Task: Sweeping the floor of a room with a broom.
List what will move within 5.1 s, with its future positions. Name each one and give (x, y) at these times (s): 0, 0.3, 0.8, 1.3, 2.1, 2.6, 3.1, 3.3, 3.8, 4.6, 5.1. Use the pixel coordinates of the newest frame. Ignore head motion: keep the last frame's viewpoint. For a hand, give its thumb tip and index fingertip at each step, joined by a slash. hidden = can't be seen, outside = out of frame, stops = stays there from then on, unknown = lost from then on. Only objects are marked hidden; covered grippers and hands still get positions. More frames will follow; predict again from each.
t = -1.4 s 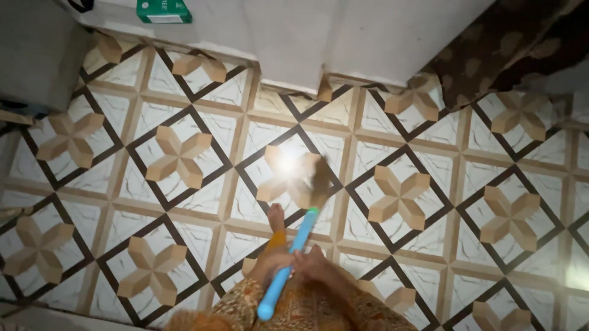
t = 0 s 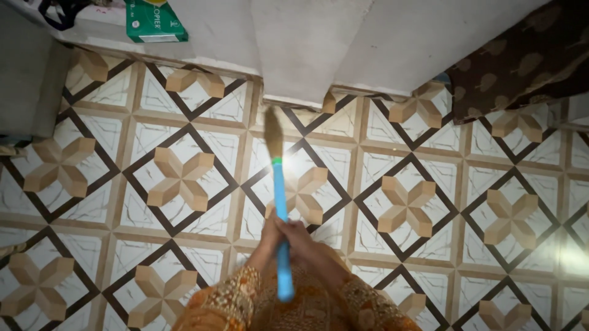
grass broom with blue handle: (279, 188) (296, 186) (288, 180) (322, 200) (265, 182) (187, 139) (219, 179) (178, 165) (183, 163) (147, 111) (166, 140)
left hand: (290, 220)/(286, 209) (298, 213)/(296, 202) (289, 220)/(284, 199) (321, 236)/(312, 215) (269, 229)/(258, 202) (196, 176)/(181, 155) (203, 209)/(205, 189) (168, 214)/(171, 187) (173, 203)/(177, 186) (148, 151)/(146, 128) (156, 182)/(159, 158)
right hand: (280, 220)/(283, 226) (286, 209)/(292, 216) (296, 213)/(298, 211) (351, 231)/(366, 205) (307, 207)/(317, 182) (253, 188)/(266, 168) (234, 176)/(248, 159) (214, 168)/(227, 153) (197, 153)/(210, 137) (186, 137)/(203, 122) (214, 150)/(227, 137)

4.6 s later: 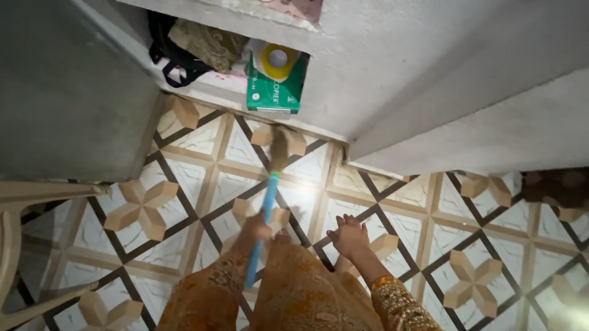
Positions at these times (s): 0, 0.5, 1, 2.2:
grass broom with blue handle: (270, 196) (296, 228) (320, 250) (379, 279)
left hand: (270, 235)/(265, 211) (291, 272)/(288, 245) (309, 287)/(309, 271) (366, 315)/(366, 291)
right hand: (329, 233)/(340, 216) (351, 245)/(357, 230) (378, 271)/(384, 257) (419, 306)/(428, 286)

